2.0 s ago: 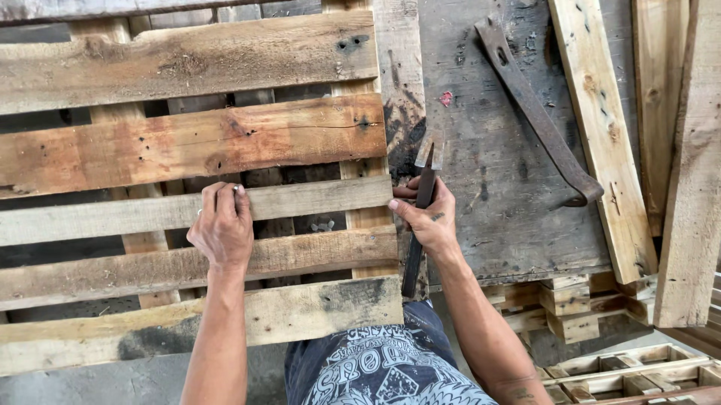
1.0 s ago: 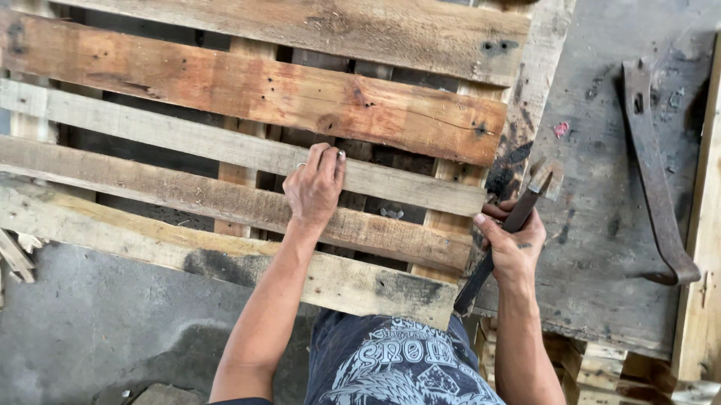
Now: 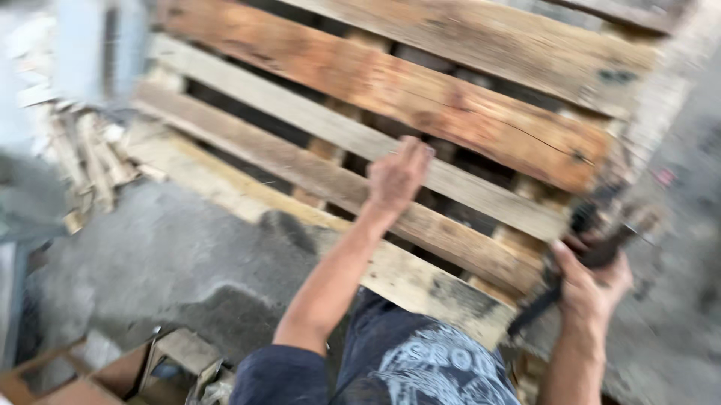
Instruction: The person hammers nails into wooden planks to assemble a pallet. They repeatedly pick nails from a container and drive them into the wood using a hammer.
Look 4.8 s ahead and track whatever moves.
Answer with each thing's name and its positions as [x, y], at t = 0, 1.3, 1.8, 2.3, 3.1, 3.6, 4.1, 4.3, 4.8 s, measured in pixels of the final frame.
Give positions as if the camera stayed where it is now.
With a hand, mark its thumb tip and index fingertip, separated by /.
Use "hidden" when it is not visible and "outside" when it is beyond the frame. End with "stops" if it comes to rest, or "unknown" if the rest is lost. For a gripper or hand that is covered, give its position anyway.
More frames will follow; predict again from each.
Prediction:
claw hammer: [591, 259] [604, 254] [605, 256] [624, 247] [641, 190] [645, 189] [645, 191] [645, 191] [637, 215]
narrow pale plank: [344, 132] [348, 128] [344, 132] [321, 129] [351, 141] stops
reddish-orange plank: [372, 81] [372, 81] [372, 81] [372, 81] [381, 76] [387, 81] [386, 79] [378, 79] [367, 86]
left hand: [432, 153]/[423, 150] [445, 147]/[434, 142] [441, 153]/[431, 149] [414, 145]/[409, 143] [380, 27]/[372, 36] [382, 27]/[372, 39] [383, 25]/[374, 38] [383, 26]/[376, 38] [373, 43]/[366, 51]
right hand: [562, 245]/[588, 238] [573, 234]/[594, 233] [570, 238]/[590, 237] [592, 235]/[608, 234] [597, 178]/[626, 179] [601, 175]/[626, 178] [605, 173]/[628, 178] [598, 183]/[628, 173] [597, 202]/[625, 200]

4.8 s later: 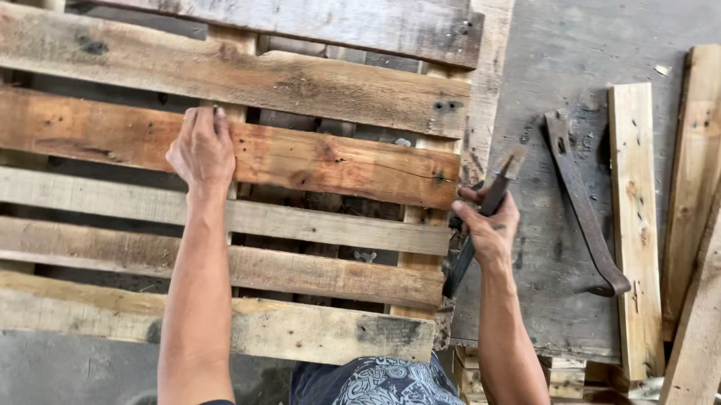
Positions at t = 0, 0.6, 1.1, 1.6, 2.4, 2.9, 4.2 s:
claw hammer: [488, 206] [481, 208] [480, 209] [479, 213] [471, 248] [467, 248] [483, 301]
left hand: [221, 104]/[216, 112] [212, 107]/[207, 114] [208, 112]/[203, 119] [210, 114]/[205, 119] [373, 235]/[370, 221] [369, 231]/[366, 219] [407, 230]/[411, 225]
right hand: [459, 203]/[477, 196] [450, 206]/[468, 200] [449, 209]/[468, 200] [451, 210]/[467, 200] [442, 243]/[461, 233] [439, 243]/[457, 234] [460, 306]/[469, 289]

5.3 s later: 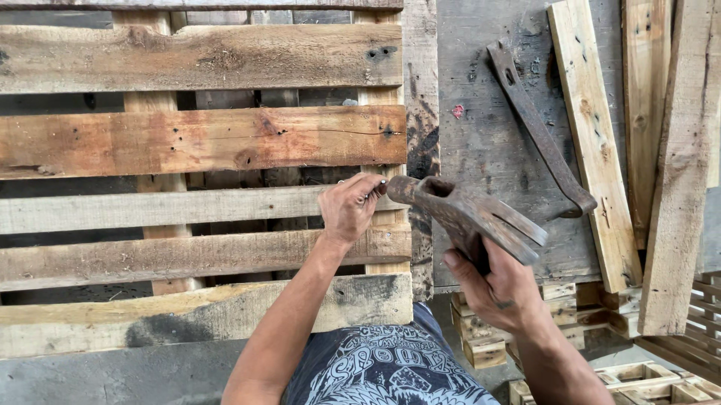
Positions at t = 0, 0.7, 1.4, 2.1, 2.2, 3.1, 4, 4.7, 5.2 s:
claw hammer: [467, 231] [434, 213] [432, 221] [489, 193] [614, 246] [456, 213] [486, 224] [502, 203] [448, 211]
left hand: [382, 185]/[385, 183] [383, 188]/[386, 188] [334, 159]/[341, 143] [330, 163]/[344, 141] [330, 167]/[345, 144] [327, 161]/[341, 143] [329, 165]/[341, 144] [332, 167]/[347, 138] [333, 165]/[345, 139]
right hand: [448, 253]/[459, 231] [432, 232]/[439, 203] [428, 237]/[438, 223] [478, 226]/[479, 203] [535, 245]/[525, 251] [450, 242]/[454, 228] [449, 222]/[451, 215] [460, 224]/[467, 225] [433, 230]/[446, 224]

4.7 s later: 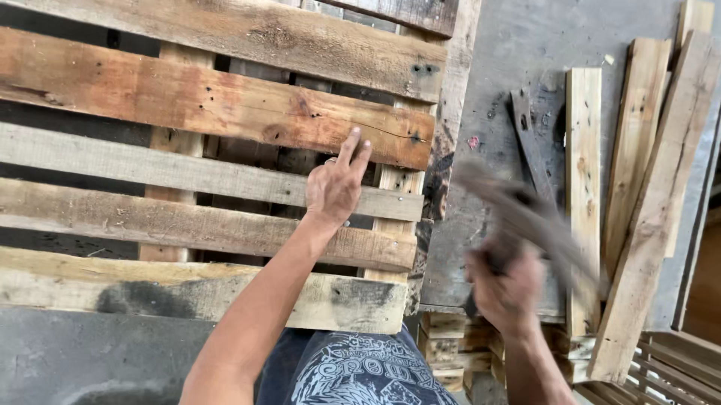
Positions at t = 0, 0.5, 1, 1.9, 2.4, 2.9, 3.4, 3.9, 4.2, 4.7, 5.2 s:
claw hammer: [509, 231] [448, 232] [452, 247] [441, 216] [431, 208] [430, 208] [428, 210] [436, 210] [426, 200] [426, 205] [431, 211]
reddish-orange plank: [197, 99] [197, 99] [191, 103] [184, 115] [190, 116] [188, 116] [185, 115] [188, 113] [184, 107] stops
left hand: [345, 166]/[365, 142] [347, 165]/[364, 142] [362, 119]/[354, 101] [347, 129]/[340, 117] [344, 131]/[339, 119] [343, 133]/[338, 121] [344, 133]/[339, 121] [357, 131]/[353, 117] [364, 128]/[361, 113] [373, 57]/[363, 29] [371, 59]/[357, 42]
right hand: [466, 244]/[471, 245] [431, 247]/[443, 244] [431, 251]/[436, 251] [425, 218]/[427, 219] [418, 209]/[417, 213] [417, 210]/[416, 213] [419, 210]/[419, 214] [422, 225]/[430, 213] [421, 221]/[424, 208] [419, 218]/[425, 210] [419, 225]/[426, 215]

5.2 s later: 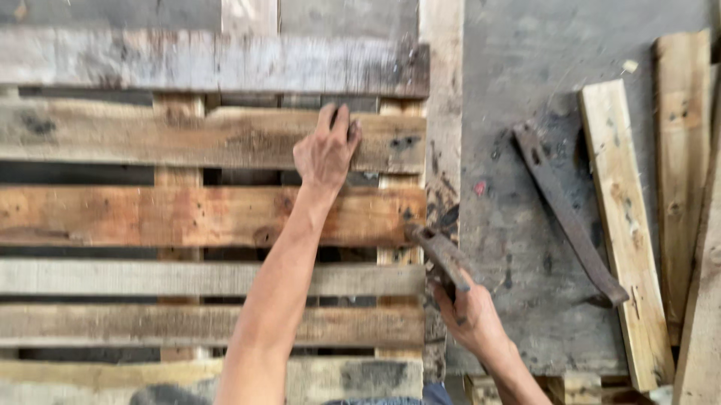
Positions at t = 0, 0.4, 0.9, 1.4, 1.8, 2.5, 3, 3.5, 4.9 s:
claw hammer: [446, 268] [452, 266] [455, 264] [455, 268] [446, 312] [439, 304] [455, 265] [451, 257] [503, 248]
bunch of nails: hidden hidden hidden hidden hidden hidden hidden [349, 218] [389, 203]
left hand: [358, 124]/[343, 109] [334, 157]/[317, 154] [337, 191]/[314, 187] [352, 205]/[334, 186] [356, 206]/[338, 190] [353, 206]/[337, 190] [353, 205]/[336, 188] [341, 205]/[349, 188] [402, 199]/[406, 192]
right hand: [435, 286]/[443, 272] [437, 283]/[445, 269] [444, 286]/[457, 281] [439, 283]/[446, 271] [445, 314]/[454, 298] [437, 308]/[445, 292] [447, 287]/[452, 266] [443, 278]/[450, 267] [486, 268]/[487, 236]

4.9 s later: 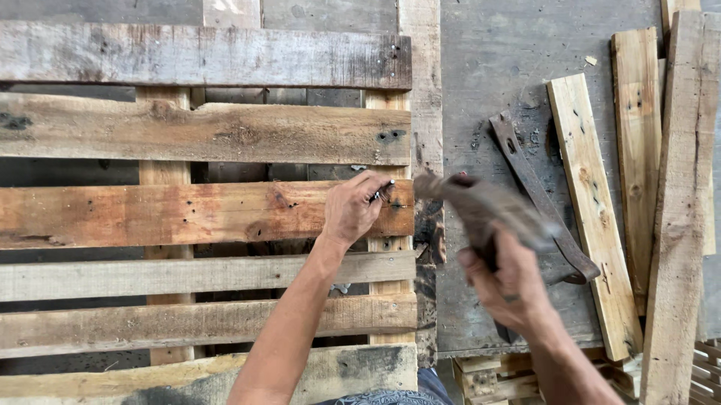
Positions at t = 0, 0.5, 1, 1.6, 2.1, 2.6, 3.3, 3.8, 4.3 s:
claw hammer: [484, 231] [471, 216] [508, 206] [458, 206] [452, 206] [452, 209] [475, 304] [478, 283] [448, 211]
left hand: [387, 192]/[391, 184] [379, 194]/[392, 183] [381, 200]/[370, 175] [360, 202]/[359, 177] [362, 196]/[363, 175] [362, 189]/[362, 174] [357, 255]/[340, 180] [364, 251]/[344, 182] [383, 248]/[361, 183]
right hand: [469, 250]/[469, 220] [455, 228]/[470, 222] [490, 225]/[496, 225] [448, 215]/[456, 207] [450, 226]/[460, 221] [440, 223]/[462, 217] [461, 309]/[463, 300] [466, 294]/[474, 277] [452, 227]/[455, 203]

